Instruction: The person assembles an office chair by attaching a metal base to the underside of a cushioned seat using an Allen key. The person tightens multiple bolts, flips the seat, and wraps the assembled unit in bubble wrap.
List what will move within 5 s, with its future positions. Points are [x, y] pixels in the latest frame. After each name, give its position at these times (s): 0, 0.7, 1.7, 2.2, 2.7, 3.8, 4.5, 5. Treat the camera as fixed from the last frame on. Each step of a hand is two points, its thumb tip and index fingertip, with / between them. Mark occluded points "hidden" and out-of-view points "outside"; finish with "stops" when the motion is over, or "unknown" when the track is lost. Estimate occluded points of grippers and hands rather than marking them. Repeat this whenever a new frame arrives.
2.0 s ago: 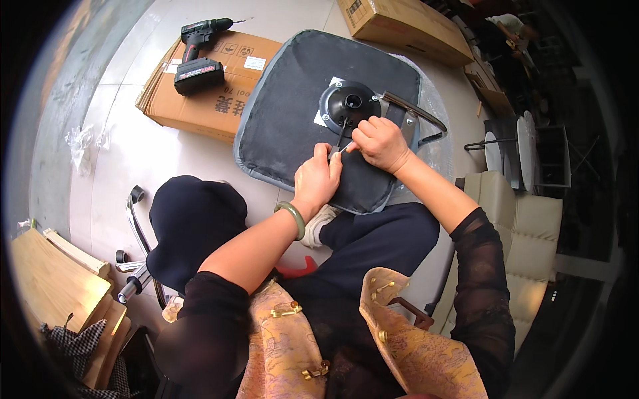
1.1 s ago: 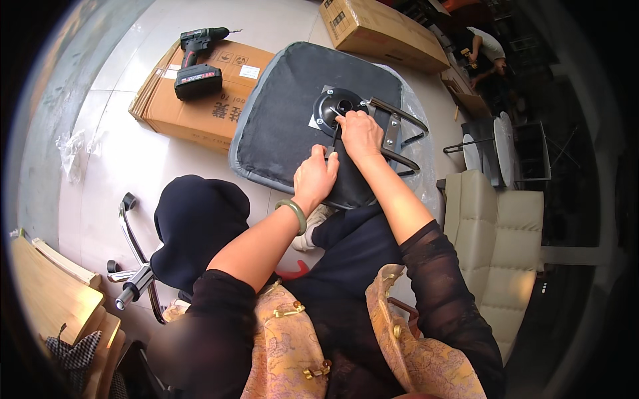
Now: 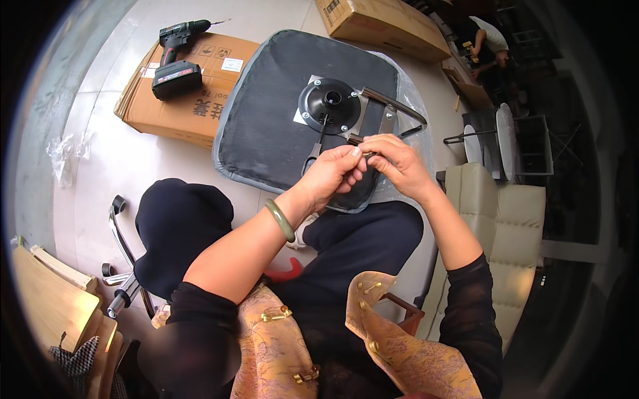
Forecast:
metal Allen key: [366, 155] [345, 124] [347, 127] [340, 125] [347, 136] [350, 152] [332, 149] [333, 151]
left hand: [359, 149]/[360, 168] [325, 156]/[308, 149] [326, 155]/[310, 149] [325, 151]/[313, 148] [328, 150]/[314, 145] [324, 154]/[310, 147] [325, 167]/[310, 147] [326, 163]/[311, 145]
right hand: [368, 157]/[366, 146] [358, 125]/[351, 120] [355, 126]/[360, 122] [344, 126]/[359, 128] [356, 137]/[373, 146] [356, 169]/[344, 131] [328, 156]/[347, 137] [340, 145]/[339, 137]

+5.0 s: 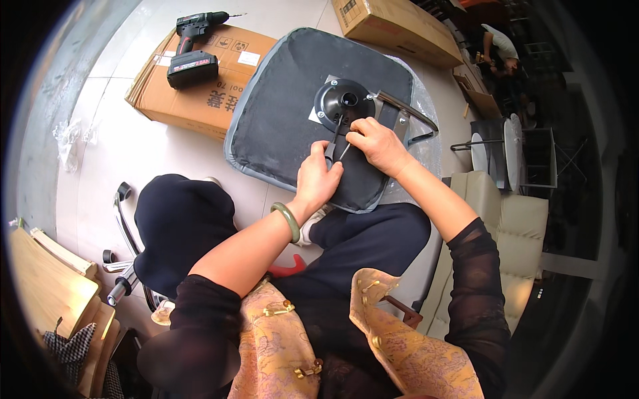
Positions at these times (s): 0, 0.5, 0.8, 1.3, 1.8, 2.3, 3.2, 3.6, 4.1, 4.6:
metal Allen key: [345, 151] [351, 111] [397, 89] [377, 83] [377, 85] [373, 93] [376, 90] [373, 93] [378, 78] [370, 95]
right hand: [353, 145]/[353, 137] [361, 124]/[359, 118] [389, 104]/[387, 98] [388, 93]/[389, 88] [393, 85]/[389, 79] [391, 89]/[386, 87] [377, 91]/[377, 85] [364, 75]/[379, 80] [371, 78]/[374, 88] [374, 72]/[376, 66]

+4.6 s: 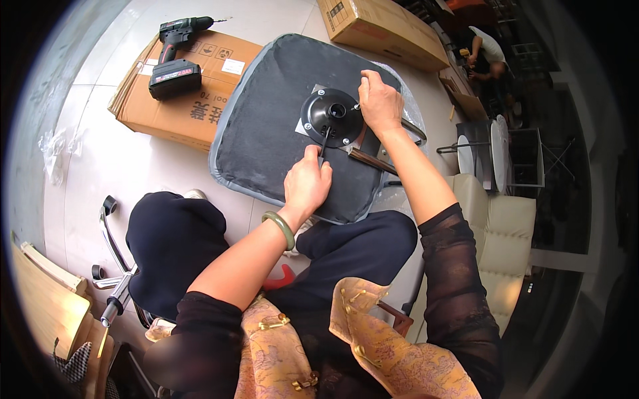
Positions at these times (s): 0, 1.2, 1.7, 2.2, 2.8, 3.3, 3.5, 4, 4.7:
metal Allen key: [358, 105] [356, 100] [359, 102] hidden hidden [403, 128] [407, 137] [376, 102] [365, 83]
left hand: [326, 163]/[316, 152] [366, 182]/[360, 173] [414, 223]/[414, 215] [394, 254]/[384, 251] [351, 225]/[342, 211] [401, 139]/[403, 155] [403, 147]/[406, 162] [373, 107]/[365, 108] [381, 143]/[363, 131]
right hand: [362, 81]/[365, 75] [354, 97]/[361, 92] [362, 98]/[366, 94] [360, 90]/[367, 95] [365, 79]/[369, 85] [416, 121]/[402, 119] [409, 135]/[397, 131] [388, 98]/[385, 98] [370, 101]/[373, 104]

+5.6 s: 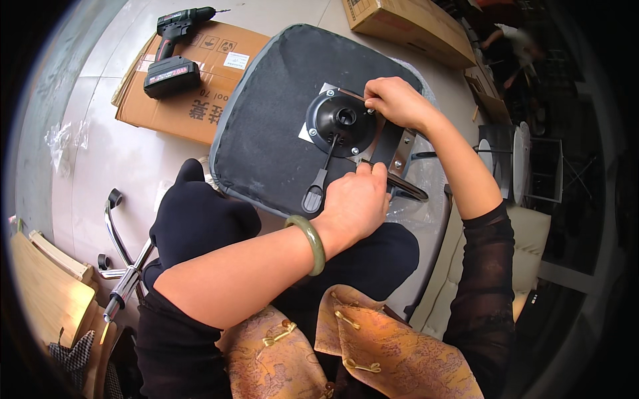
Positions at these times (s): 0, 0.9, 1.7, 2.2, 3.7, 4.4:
metal Allen key: [351, 95] [339, 101] [368, 96] [372, 100] [368, 112] [376, 129]
left hand: [385, 196]/[374, 176] [384, 198]/[375, 176] [326, 176]/[315, 175] [326, 173]/[314, 171] [326, 167]/[313, 163] [323, 173]/[314, 178]
right hand: [369, 103]/[373, 101] [347, 103]/[360, 99] [379, 101]/[363, 80] [376, 106]/[381, 88] [369, 119]/[374, 110] [382, 148]/[372, 115]

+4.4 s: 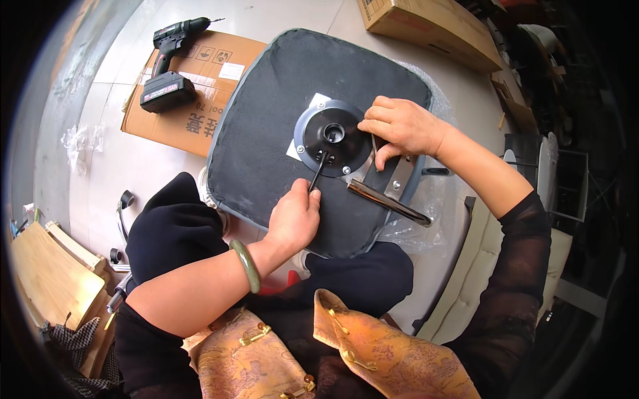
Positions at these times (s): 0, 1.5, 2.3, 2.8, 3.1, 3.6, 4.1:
metal Allen key: [374, 144] [351, 141] [382, 112] [371, 116] [373, 85] [359, 87] [360, 89]
left hand: [316, 191]/[308, 194] [326, 183]/[317, 187] [324, 186]/[315, 187] stops
right hand: [381, 166]/[370, 129] [355, 121]/[360, 132] [388, 110]/[386, 105] [380, 124]/[376, 118] [383, 125]/[377, 122] stops

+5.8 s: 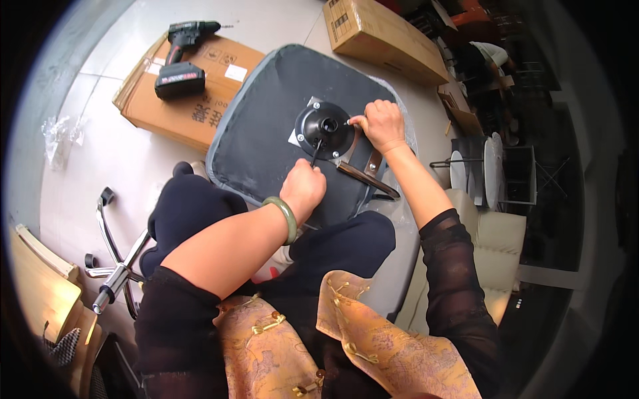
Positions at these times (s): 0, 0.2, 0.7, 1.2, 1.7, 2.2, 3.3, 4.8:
metal Allen key: [348, 123] [348, 121] [352, 117] [343, 152] [340, 153] [340, 150] [336, 155] [333, 155]
left hand: [316, 167]/[308, 170] [316, 167]/[305, 166] [313, 173]/[302, 169] [309, 186]/[292, 181] [312, 189]/[295, 181] [313, 191]/[296, 181] [313, 191]/[298, 180] [308, 178]/[291, 172]
right hand: [351, 122]/[370, 118] [351, 120]/[363, 116] [363, 114]/[359, 112] [350, 154]/[352, 151] [352, 154]/[351, 151] [347, 156]/[349, 152] [338, 152]/[351, 160] [333, 157]/[343, 156]

